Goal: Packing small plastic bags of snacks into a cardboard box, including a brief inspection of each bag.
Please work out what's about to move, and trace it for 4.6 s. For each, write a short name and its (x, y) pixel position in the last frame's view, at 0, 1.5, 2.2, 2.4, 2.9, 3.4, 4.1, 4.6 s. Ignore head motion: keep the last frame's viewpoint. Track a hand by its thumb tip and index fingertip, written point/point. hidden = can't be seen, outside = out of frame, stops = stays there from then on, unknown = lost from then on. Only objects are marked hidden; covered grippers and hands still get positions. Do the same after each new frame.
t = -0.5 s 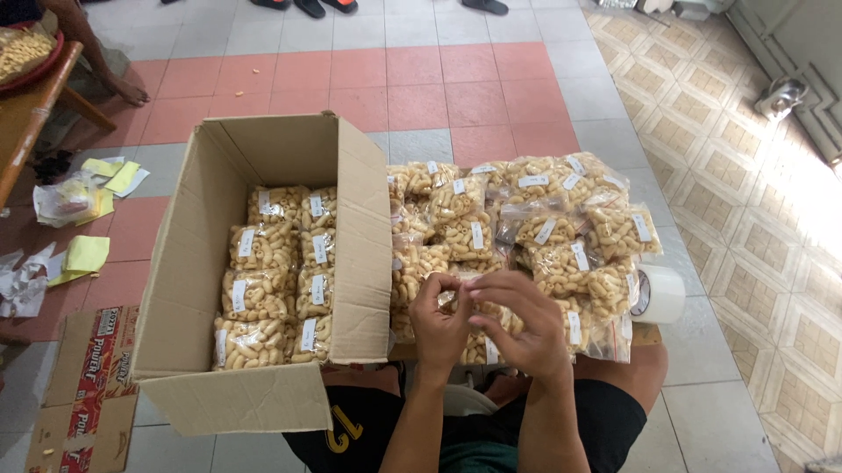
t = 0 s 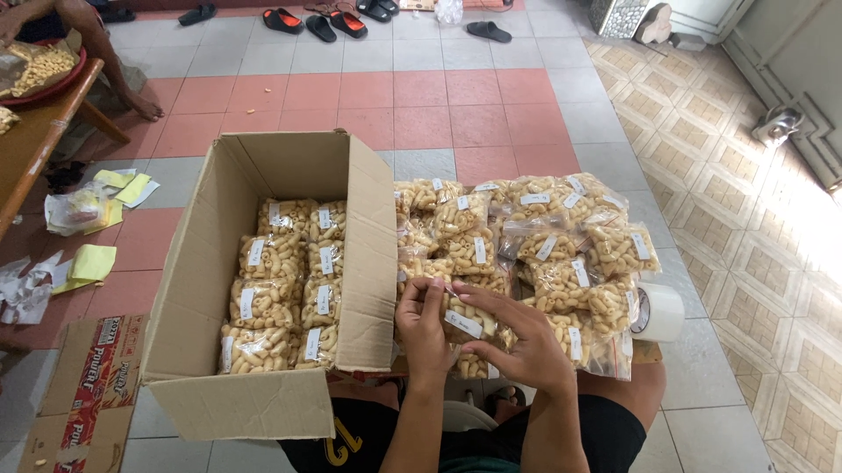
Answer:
clear labeled bag of puffed snacks: (467, 321) (503, 280) (495, 287) (497, 284) (505, 280) (502, 280) (493, 278) (488, 276)
left hand: (438, 280)/(440, 294) (490, 292)/(473, 258) (482, 295)/(467, 267) (484, 295)/(469, 267) (497, 295)/(489, 268) (497, 298)/(485, 270) (484, 290)/(483, 273) (480, 300)/(472, 275)
right hand: (460, 349)/(459, 297) (497, 307)/(536, 247) (508, 302)/(531, 253) (521, 293)/(536, 252) (522, 294)/(541, 263) (522, 288)/(522, 269) (516, 289)/(517, 268) (507, 287)/(517, 264)

